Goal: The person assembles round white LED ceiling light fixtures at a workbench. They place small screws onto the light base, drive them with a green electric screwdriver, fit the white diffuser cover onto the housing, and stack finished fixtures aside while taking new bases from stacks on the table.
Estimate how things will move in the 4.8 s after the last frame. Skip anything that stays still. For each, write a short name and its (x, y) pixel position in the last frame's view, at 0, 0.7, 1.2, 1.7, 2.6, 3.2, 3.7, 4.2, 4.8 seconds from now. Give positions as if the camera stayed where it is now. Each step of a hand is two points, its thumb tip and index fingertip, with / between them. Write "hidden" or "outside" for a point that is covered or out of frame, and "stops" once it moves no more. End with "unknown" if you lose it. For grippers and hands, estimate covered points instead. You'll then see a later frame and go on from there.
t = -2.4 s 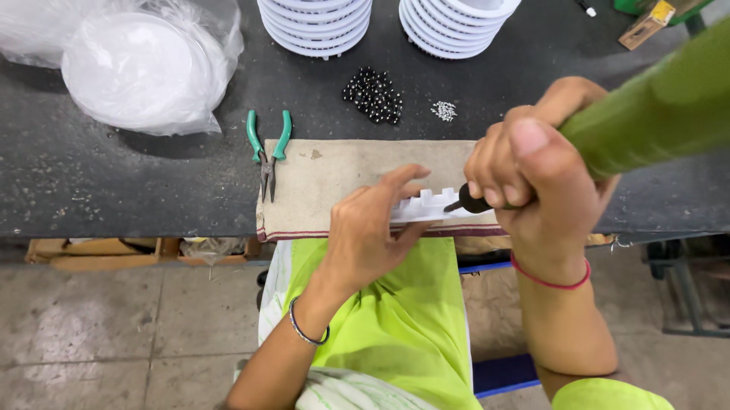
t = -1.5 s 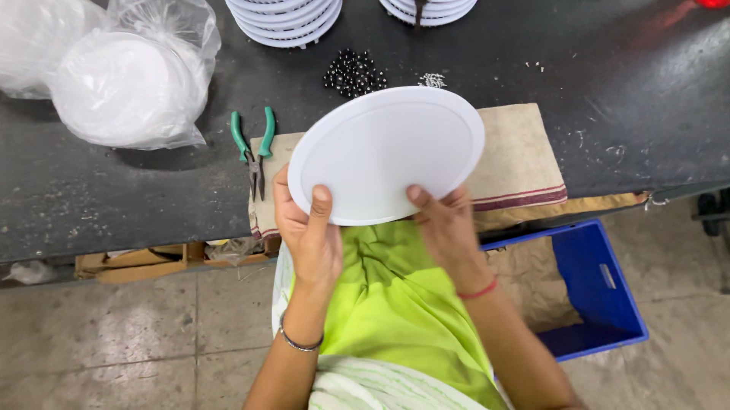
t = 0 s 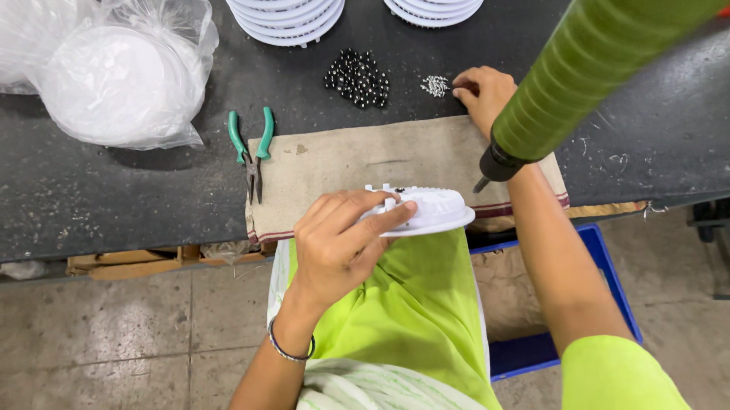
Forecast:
round white light fixture with diffuser: (408, 213) (406, 211) (401, 215) (403, 214) (400, 211) (395, 208) (400, 203) (403, 198) (402, 196)
green electric screwdriver: (576, 74) (576, 74) (576, 74) (576, 74) (576, 74) (576, 74) (576, 74) (580, 112) (590, 93)
small silver screw: hidden hidden (406, 222) hidden hidden hidden (405, 207) (403, 203) (403, 201)
left hand: (380, 234)/(406, 205) (381, 235)/(386, 197) (388, 229)/(383, 189) (392, 232)/(386, 190) (394, 227)/(382, 186) (395, 221)/(377, 182) (394, 215)/(383, 187) (386, 216)/(394, 191) (385, 217)/(394, 189)
right hand: (459, 93)/(460, 85) (466, 105)/(466, 98) (424, 226)/(408, 212) (431, 228)/(417, 212) (431, 224)/(407, 215) (435, 211)/(404, 208) outside (595, 62)/(568, 108) (559, 70)/(551, 115)

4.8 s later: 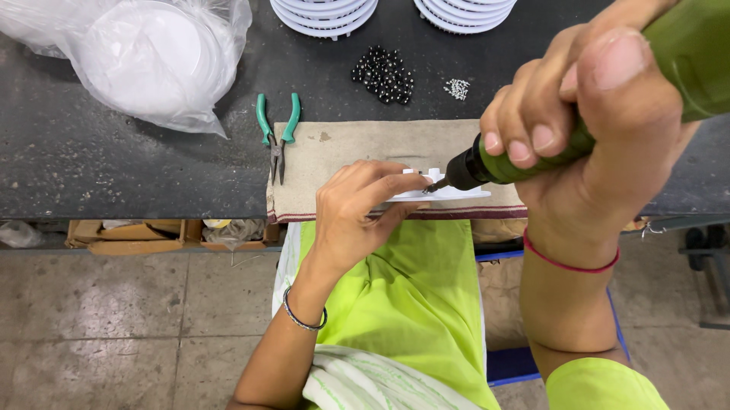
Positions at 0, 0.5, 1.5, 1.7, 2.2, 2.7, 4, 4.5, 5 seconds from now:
round white light fixture with diffuser: (424, 187) (425, 186) (418, 192) (420, 190) (453, 196) (464, 203) hidden (684, 111) (684, 111)
green electric screwdriver: (610, 105) (611, 100) (518, 46) (513, 0) stops
round white ribbed light base: hidden hidden hidden hidden hidden hidden hidden outside (261, 27)
left hand: (405, 207)/(419, 178) (415, 198)/(412, 163) (389, 211)/(403, 188) (387, 208)/(396, 189) (399, 177)/(403, 164) (419, 185)/(421, 171) (336, 7)/outside outside (258, 114)/(246, 101)
right hand: (604, 68)/(588, 111) (591, 73)/(580, 115) outside/(507, 4) (560, 26)/(541, 15) (543, 177)/(507, 178) (527, 206)/(516, 199) (514, 120)/(514, 113) (509, 123)/(507, 117) (497, 126)/(495, 122)

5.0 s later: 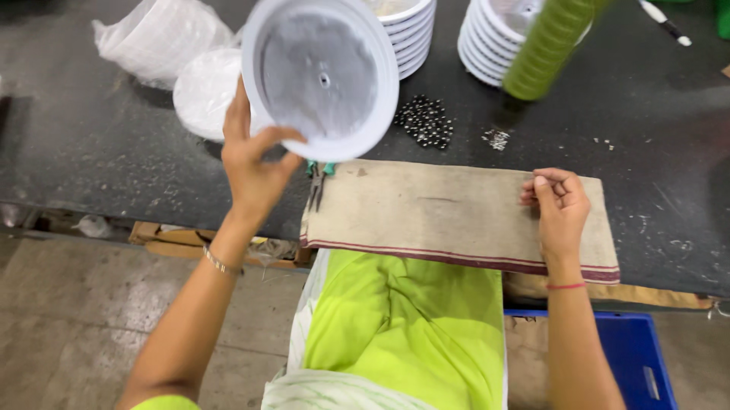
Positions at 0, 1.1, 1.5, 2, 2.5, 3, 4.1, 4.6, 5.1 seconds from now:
green electric screwdriver: (547, 51) (547, 51) (554, 72) (564, 104) (573, 135) (575, 141) (577, 129) (568, 124) (567, 131)
round white ribbed light base: (322, 77) (410, 220) (432, 226) (434, 216) stops
left hand: (308, 149)/(299, 137) (342, 210)/(348, 237) (369, 234)/(372, 252) (372, 195)/(357, 204) (438, 278)/(408, 176) stops
right hand: (537, 179)/(535, 175) (483, 235)/(468, 232) (502, 225)/(490, 223) (555, 204)/(551, 196) (549, 85)/(560, 88) (485, 124)/(487, 143) (478, 122)/(482, 139) (469, 116)/(470, 137) (462, 127)/(471, 141)

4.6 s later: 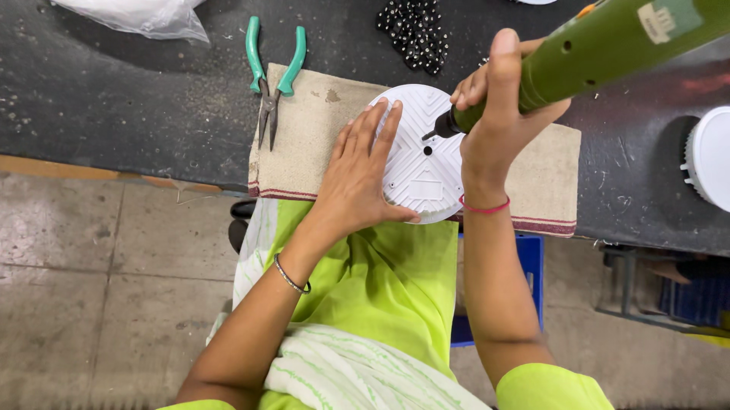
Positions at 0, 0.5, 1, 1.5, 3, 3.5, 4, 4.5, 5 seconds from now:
green electric screwdriver: (582, 63) (579, 72) (607, 44) (636, 130) (596, 133) (623, 149) (618, 162) (600, 164) (615, 162)
small black cable clamp with screws: hidden hidden hidden hidden hidden hidden (395, 32) (354, 60) (361, 56)
clear plastic bag of white diffusers: (131, 14) (131, 14) (131, 14) (131, 14) hidden outside stops
right hand: (508, 37)/(496, 69) (491, 51)/(493, 74) (562, 20)/(553, 42) (614, 107)/(622, 116) (590, 111)/(614, 124) (604, 126)/(620, 126) (603, 133)/(643, 123) (600, 134)/(611, 147) (619, 128)/(615, 150)

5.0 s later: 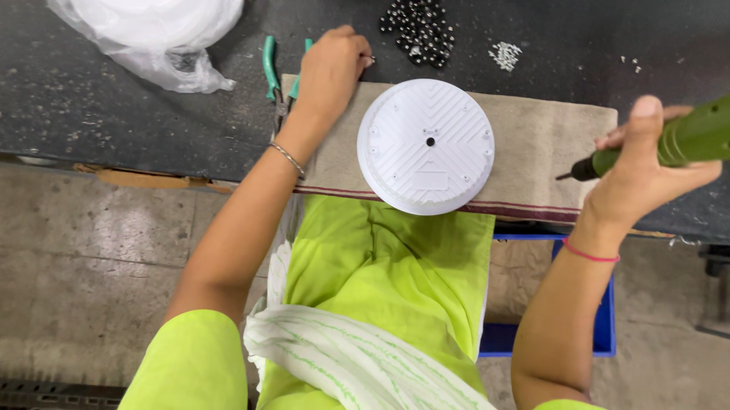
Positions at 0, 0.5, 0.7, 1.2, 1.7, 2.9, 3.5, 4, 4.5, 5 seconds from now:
green electric screwdriver: (667, 142) (662, 135) (661, 139) (665, 124) (581, 62) (568, 50) (583, 24) (608, 7) outside outside
small black cable clamp with screws: (371, 59) (436, 129) stops
left hand: (368, 58)/(366, 55) (427, 132)/(427, 129) (425, 136)/(422, 134) (409, 151)/(432, 127) (410, 160)/(432, 126) (413, 161)/(431, 128) (409, 159)/(428, 127) (413, 153)/(427, 124) stops
right hand: (649, 100)/(649, 126) (628, 95)/(627, 120) (628, 99)/(621, 127) (641, 79)/(636, 106) (532, 34)/(534, 50) (501, 35)/(505, 62) (491, 33)/(499, 58) (518, 10)/(521, 29) (622, 39)/outside outside

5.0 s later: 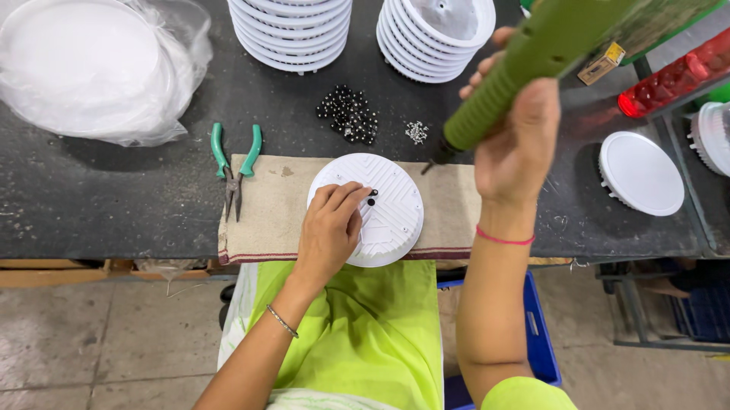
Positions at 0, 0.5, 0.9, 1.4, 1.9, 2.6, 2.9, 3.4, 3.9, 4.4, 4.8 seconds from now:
green electric screwdriver: (519, 71) (582, 85) (567, 92) (511, 135) (467, 130) (463, 127) (463, 125) (471, 119) (463, 124) (468, 128) (471, 119)
right hand: (548, 85)/(521, 42) (619, 100)/(611, 41) (595, 95)/(598, 53) (575, 140)/(515, 108) (429, 108)/(431, 128) (423, 106)/(425, 119) (424, 103)/(426, 123) (438, 119)/(434, 114) (501, 144)/(434, 122) (428, 122)/(437, 119) (426, 114)/(437, 108)

